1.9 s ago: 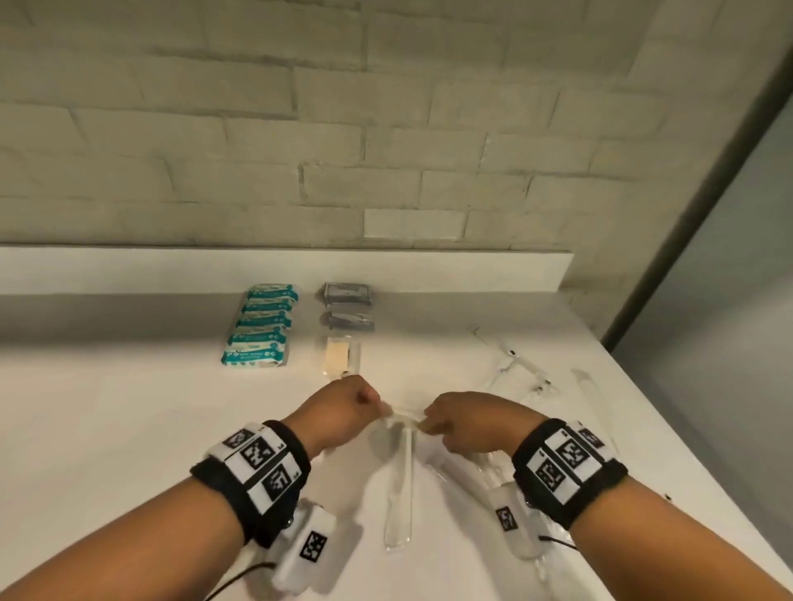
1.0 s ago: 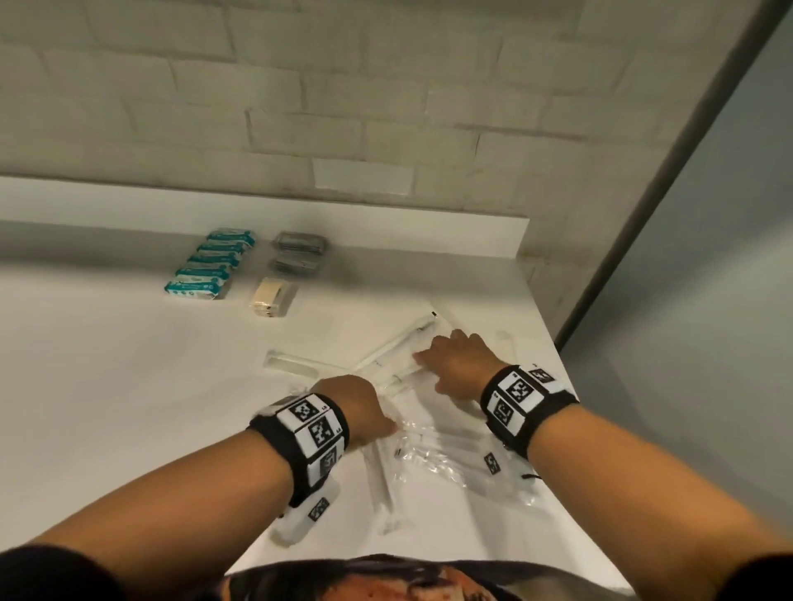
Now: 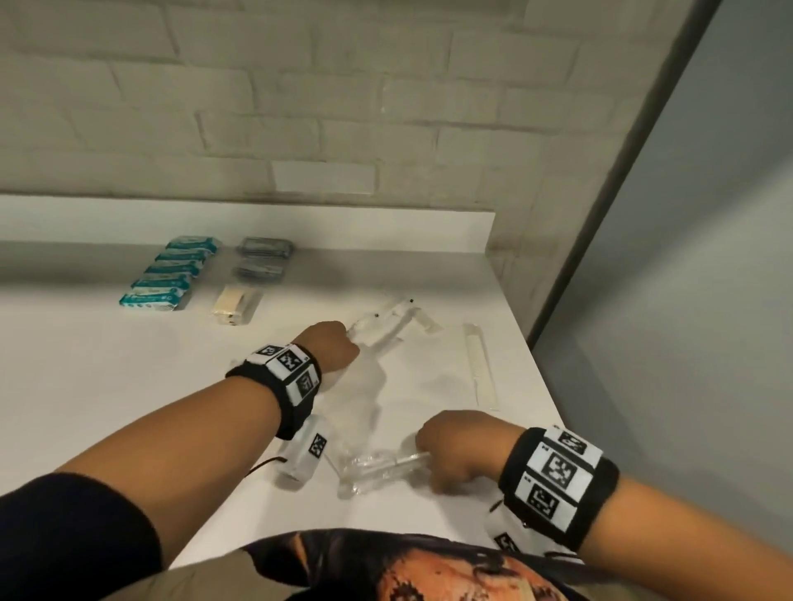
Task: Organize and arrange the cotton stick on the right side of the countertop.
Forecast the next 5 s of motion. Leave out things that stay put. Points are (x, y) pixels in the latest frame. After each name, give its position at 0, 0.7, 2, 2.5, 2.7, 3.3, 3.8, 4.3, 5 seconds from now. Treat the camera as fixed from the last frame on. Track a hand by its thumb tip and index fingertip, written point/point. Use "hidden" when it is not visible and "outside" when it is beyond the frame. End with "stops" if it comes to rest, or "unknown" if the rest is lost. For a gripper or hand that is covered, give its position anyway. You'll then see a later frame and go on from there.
wrapped white stick with dark tip: hidden (345, 328) (333, 284) (348, 277) (343, 278) (315, 262) (321, 256) stops
wrapped white stick with dark tip: (382, 321) (357, 314) (356, 272) (361, 267) (359, 269) (348, 262) (335, 256) stops
wrapped white stick with dark tip: (396, 461) (383, 315) (405, 270) (405, 270) (405, 270) (405, 270) (387, 256) (368, 242) (355, 256)
wrapped white stick with dark tip: (394, 468) (384, 320) (413, 272) stops
left hand: (351, 345)/(341, 346) (338, 344)/(328, 340) (331, 316)/(318, 295) (338, 312)/(329, 298) (344, 317)/(345, 308) (334, 300)/(327, 299) (332, 298)/(338, 272) (337, 299)/(343, 291) (335, 298)/(346, 287)
right hand: (432, 482)/(436, 465) (394, 334)/(391, 318) (361, 300)/(360, 294) (367, 315)/(361, 302) (363, 311)/(357, 287) (347, 300)/(348, 286) (373, 259)/(376, 244) (384, 236)/(367, 235) (353, 288)/(364, 282)

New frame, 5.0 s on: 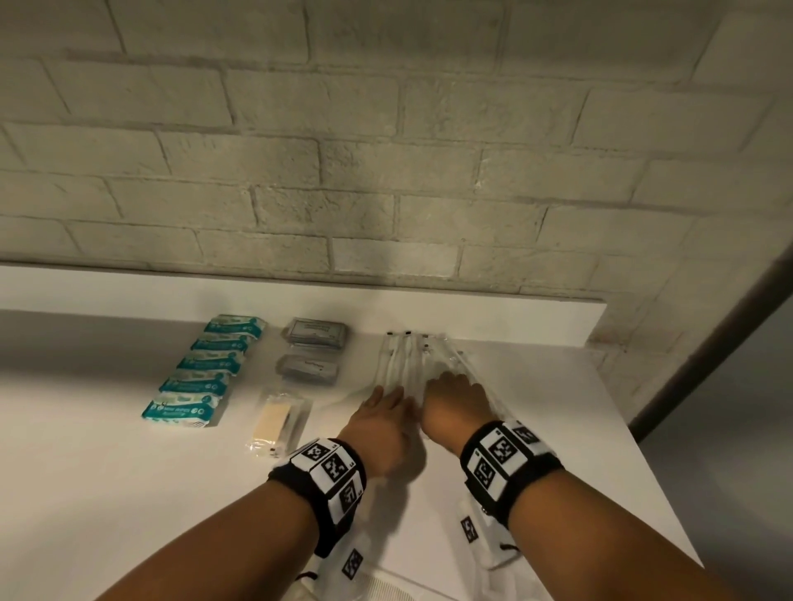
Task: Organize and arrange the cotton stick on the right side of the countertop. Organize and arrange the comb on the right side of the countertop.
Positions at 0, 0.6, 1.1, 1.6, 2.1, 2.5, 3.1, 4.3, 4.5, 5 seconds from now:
wrapped white stick with dark tip: (454, 363) (454, 363) (463, 360) (437, 381) (436, 374) (452, 369) (438, 378) stops
wrapped white stick with dark tip: hidden hidden (472, 414) (473, 364) (473, 364) (473, 364) (465, 387) (457, 379) stops
white comb in clear wrapper: hidden hidden hidden hidden hidden hidden hidden (479, 557) (504, 543) outside
white comb in clear wrapper: (484, 544) (484, 544) (484, 544) (484, 544) (484, 544) (484, 544) (484, 544) (484, 544) (484, 544) outside
left hand: (403, 429)/(412, 398) (409, 427)/(412, 395) (424, 433)/(432, 388) (423, 435)/(430, 402) (421, 440)/(430, 402) (423, 444)/(433, 403) (444, 448)/(451, 403) outside/(409, 567) outside/(402, 564) outside
right hand: (422, 403)/(434, 391) (430, 397)/(435, 388) (479, 377)/(485, 359) (474, 381)/(449, 355) (455, 395)/(452, 380) (452, 399)/(452, 384) (485, 418)/(471, 390) (500, 561)/(481, 520) (520, 549)/(530, 524) outside

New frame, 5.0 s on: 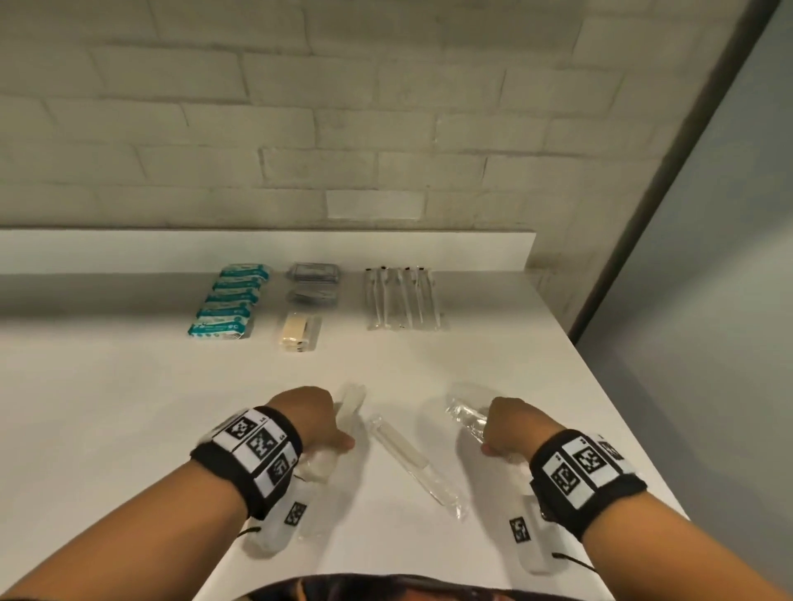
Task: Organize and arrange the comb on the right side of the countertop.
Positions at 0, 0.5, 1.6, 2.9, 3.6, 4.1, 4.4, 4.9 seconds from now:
white comb in clear wrapper: (339, 421) (348, 432) (460, 359) (481, 326) (464, 294) stops
white comb in clear wrapper: (468, 416) (390, 440) hidden (497, 339) (475, 303) stops
white comb in clear wrapper: hidden hidden hidden (461, 426) (461, 426) (461, 426) (460, 427) (513, 348)
white comb in clear wrapper: (498, 459) (406, 477) hidden (535, 365) stops
left hand: (357, 437)/(327, 421) (342, 463)/(332, 445) (466, 381)/(449, 373) (469, 348)/(473, 338) (464, 319)/(460, 309) (468, 324)/(460, 314) (464, 321)/(456, 314) (465, 317)/(459, 319)
right hand: (489, 442)/(495, 425) (394, 476)/(410, 434) (474, 355)/(465, 304) (506, 355)/(499, 325) (487, 317)/(480, 289) (487, 309)/(491, 287) (477, 404)/(483, 367) (510, 327)/(515, 310)

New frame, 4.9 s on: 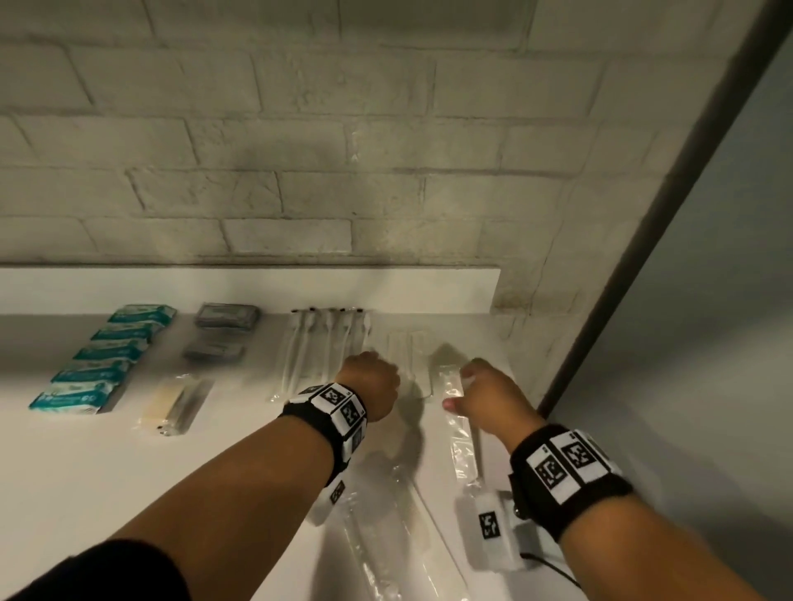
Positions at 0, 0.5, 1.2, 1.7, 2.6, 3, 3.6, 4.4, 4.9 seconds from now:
white comb in clear wrapper: (420, 363) (420, 363) (417, 356) (417, 343) stops
white comb in clear wrapper: (457, 424) (450, 375) (439, 373) (440, 354) stops
white comb in clear wrapper: (431, 539) (431, 539) (431, 539) (459, 506) (480, 400) (463, 374) (465, 366) stops
white comb in clear wrapper: (365, 551) (365, 551) (365, 551) (365, 551) (365, 551) (365, 551) (399, 564) (454, 429) (492, 373)
left hand: (391, 386)/(389, 384) (420, 394)/(425, 371) (411, 402)/(419, 382) (425, 396)/(428, 360) (447, 402)/(435, 372) (447, 400)/(441, 367) (436, 382)/(437, 364) (432, 379)/(436, 361) (472, 383)/(465, 361)
right hand: (441, 409)/(455, 380) (463, 403)/(449, 365) (421, 408)/(446, 372) (447, 489)/(431, 435) (477, 372)/(471, 367) (467, 349)/(461, 340) (387, 519)/(398, 463) (469, 449)/(461, 434) (511, 366)/(499, 348)

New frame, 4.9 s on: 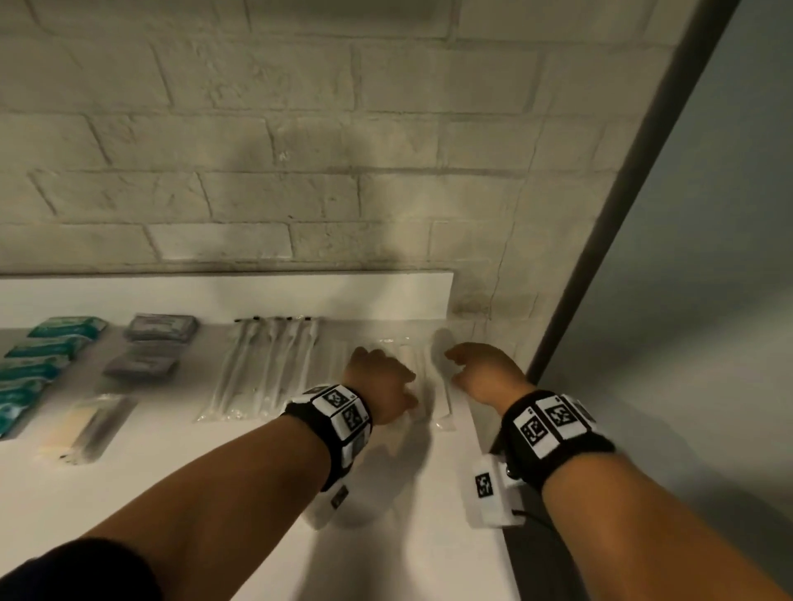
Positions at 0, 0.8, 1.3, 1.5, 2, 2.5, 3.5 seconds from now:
white comb in clear wrapper: (370, 347) (370, 347) (367, 356) (364, 357) (353, 365) stops
white comb in clear wrapper: (399, 356) (399, 356) (399, 356) (390, 362) (388, 357) (384, 359) (381, 368)
white comb in clear wrapper: (418, 375) (418, 375) (416, 361) (413, 358) (412, 356) (409, 356) (408, 363)
white comb in clear wrapper: (440, 384) (445, 388) (442, 362) stops
left hand: (416, 396)/(413, 372) (422, 394)/(416, 367) (384, 401)/(393, 378) (362, 403)/(369, 374) (330, 414)/(332, 391) (331, 419)/(342, 376) (370, 429)/(393, 390)
right hand: (458, 376)/(449, 357) (449, 403)/(429, 365) (445, 411)/(411, 387) (423, 412)/(393, 382) (382, 417)/(355, 392) (390, 414)/(364, 382) (430, 418)/(414, 390)

